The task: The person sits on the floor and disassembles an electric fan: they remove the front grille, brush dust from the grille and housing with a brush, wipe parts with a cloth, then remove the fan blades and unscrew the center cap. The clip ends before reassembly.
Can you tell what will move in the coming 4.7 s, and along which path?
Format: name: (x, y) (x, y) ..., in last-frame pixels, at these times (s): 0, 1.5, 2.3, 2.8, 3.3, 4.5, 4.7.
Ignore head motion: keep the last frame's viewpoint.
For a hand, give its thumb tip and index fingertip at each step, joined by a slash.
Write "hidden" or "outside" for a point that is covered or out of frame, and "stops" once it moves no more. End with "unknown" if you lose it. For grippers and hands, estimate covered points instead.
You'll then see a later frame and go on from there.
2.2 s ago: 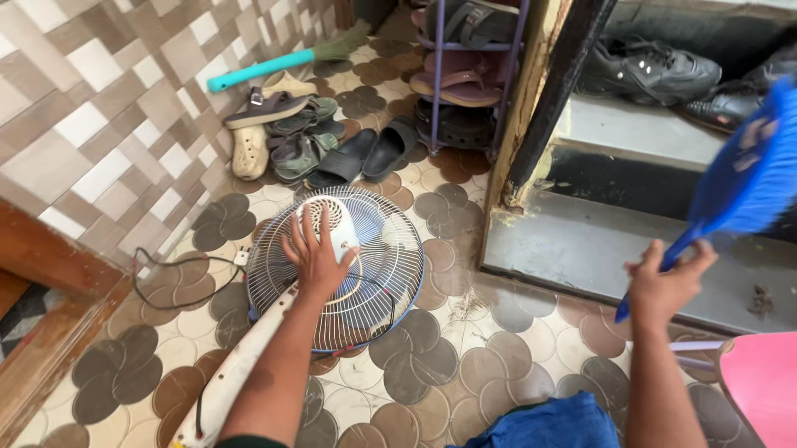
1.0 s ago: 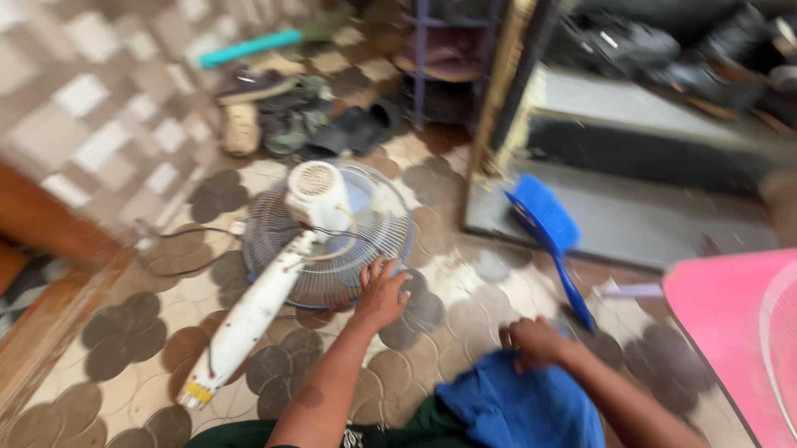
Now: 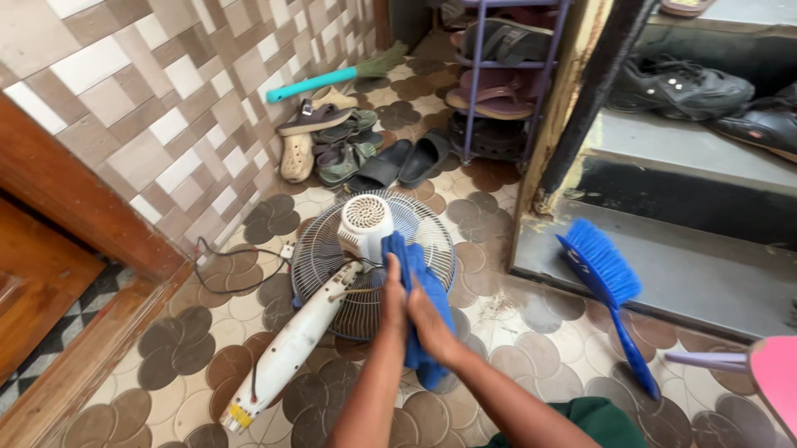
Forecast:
blue cloth: (423, 305) (314, 322) (291, 342) (323, 350) (358, 325) (480, 368) (486, 295)
white electric fan with wire grille: (361, 268) (376, 254) (386, 251) (394, 246) (399, 245) (395, 259) (381, 284)
left hand: (388, 253)/(415, 254) (234, 334)/(256, 332) (253, 319)/(269, 320) (278, 313)/(278, 319) (291, 312)/(265, 312) (357, 301)/(350, 267) (329, 323)/(328, 288)
right hand: (418, 293)/(412, 272) (306, 293)/(311, 296) (284, 350)/(276, 327) (311, 372)/(330, 342) (396, 270)/(377, 272) (516, 307)/(491, 317) (484, 257)/(501, 257)

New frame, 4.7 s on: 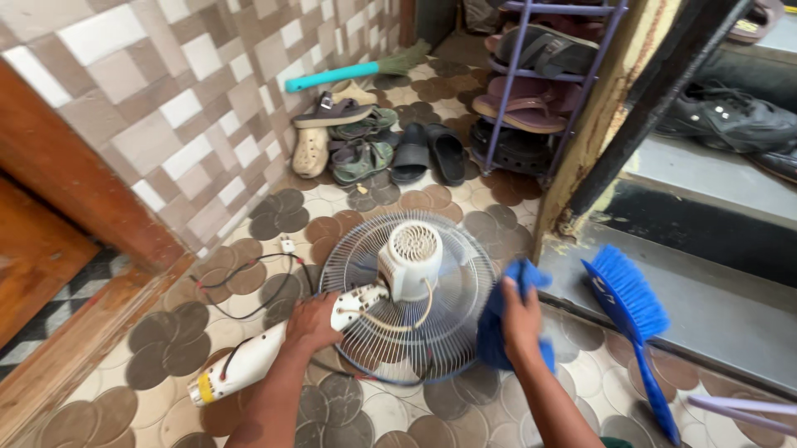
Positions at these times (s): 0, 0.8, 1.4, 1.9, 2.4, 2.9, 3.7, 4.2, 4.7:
blue cloth: (508, 321) (407, 282) (425, 276) (425, 284) (411, 296) (471, 386) (480, 382) (526, 269) (476, 218)
white electric fan with wire grille: (394, 296) (378, 308) (381, 314) (381, 316) (378, 315) (384, 310) (389, 312) (421, 272) (429, 275)
left hand: (337, 335)/(339, 297) (319, 337)/(323, 307) (319, 336)/(322, 305) (320, 340)/(324, 308) (322, 343)/(324, 311) (326, 343)/(324, 306) (317, 332)/(317, 300) (342, 317)/(340, 281) (370, 312)/(362, 279)
right hand: (510, 280)/(526, 280) (387, 276)/(382, 247) (366, 300)/(360, 275) (372, 289)/(364, 272) (431, 238)/(433, 240) (494, 332)/(501, 343) (500, 332)/(488, 343) (557, 236)/(542, 232) (505, 155)/(501, 160)

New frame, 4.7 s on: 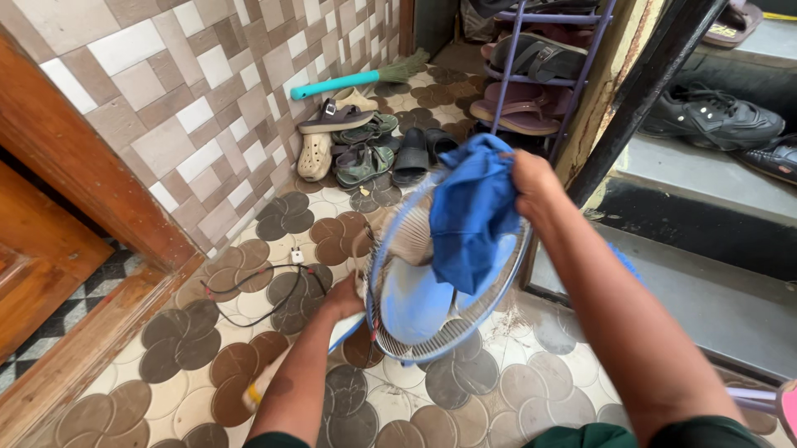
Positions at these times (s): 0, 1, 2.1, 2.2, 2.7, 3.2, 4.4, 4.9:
blue cloth: (473, 212) (502, 340) (465, 286) (465, 289) (468, 281) (458, 282) (502, 316) (500, 323)
left hand: (374, 304)/(366, 274) (363, 190)/(349, 175) (415, 221)/(415, 196) (415, 226)/(404, 210) (411, 218)/(400, 223) (405, 216)/(396, 222) (504, 262)/(504, 259) (526, 262)/(527, 261)
right hand: (500, 152)/(496, 156) (507, 300)/(512, 301) (434, 245)/(465, 259) (436, 244)/(466, 260) (438, 246)/(454, 256) (433, 280)/(471, 256) (520, 343)/(526, 336) (501, 323)/(511, 315)

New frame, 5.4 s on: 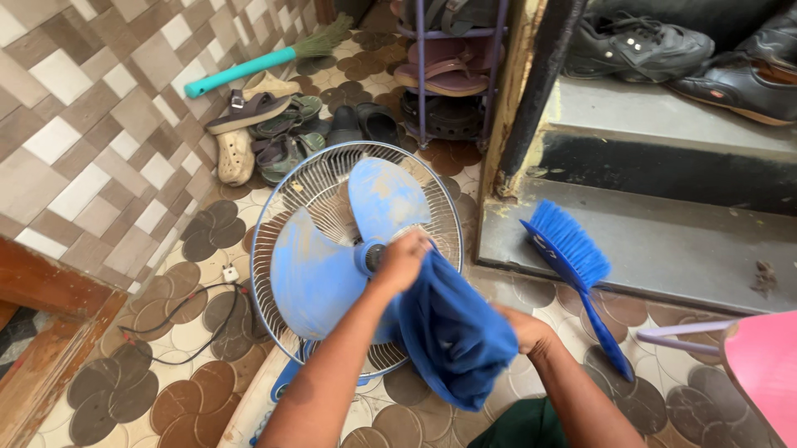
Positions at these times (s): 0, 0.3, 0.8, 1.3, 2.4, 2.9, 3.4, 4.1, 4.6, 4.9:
blue cloth: (455, 330) (446, 328) (396, 281) (395, 282) (396, 306) (388, 301) (378, 296) (418, 316) (426, 310) (426, 310)
left hand: (431, 244)/(431, 242) (344, 208)/(328, 174) (324, 206)/(294, 159) (372, 191)/(361, 187) (375, 193)/(366, 193) (372, 193)/(364, 192) (370, 192)/(362, 193) (366, 193)/(356, 191) stops
right hand: (483, 328)/(465, 310) (454, 273)/(459, 253) (365, 252)/(390, 247) (369, 249)/(391, 246) (366, 268)/(393, 273) (375, 276)/(397, 252) (377, 278)/(397, 251) (430, 290)/(438, 296) (372, 270)/(391, 258) (364, 264)/(388, 242)

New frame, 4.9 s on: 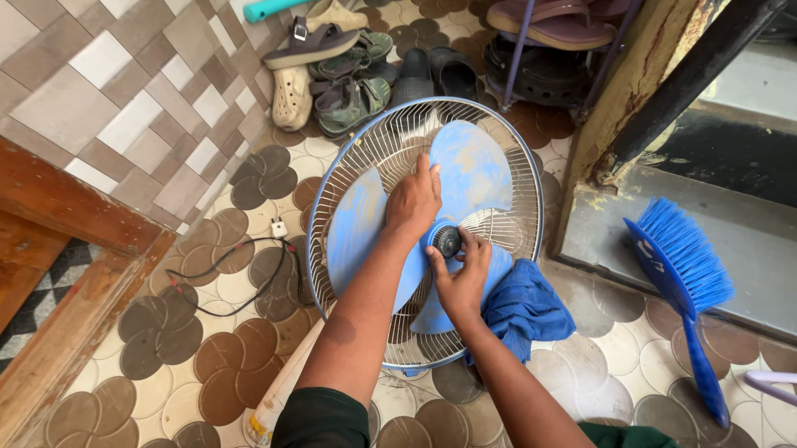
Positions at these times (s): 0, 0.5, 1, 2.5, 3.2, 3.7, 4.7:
left hand: (439, 170)/(426, 166) (441, 168)/(429, 164) (440, 169)/(428, 167) (418, 184)/(406, 180) (404, 192)/(391, 188) stops

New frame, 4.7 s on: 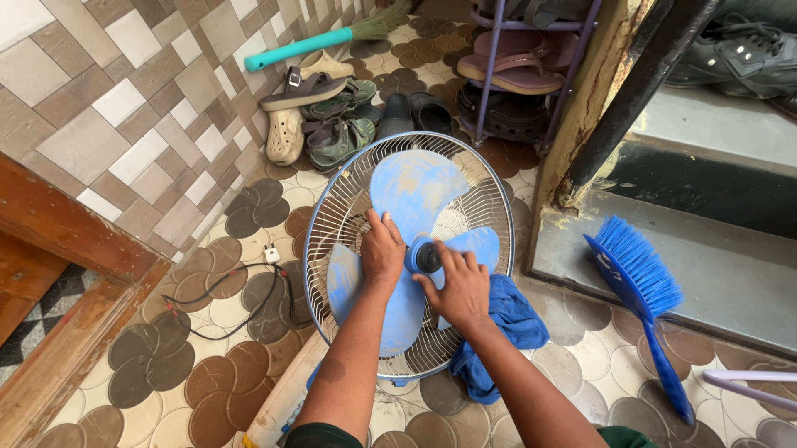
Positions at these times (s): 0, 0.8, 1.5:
right hand: (416, 275)/(445, 240) (432, 278)/(426, 243) (416, 278)/(433, 226)

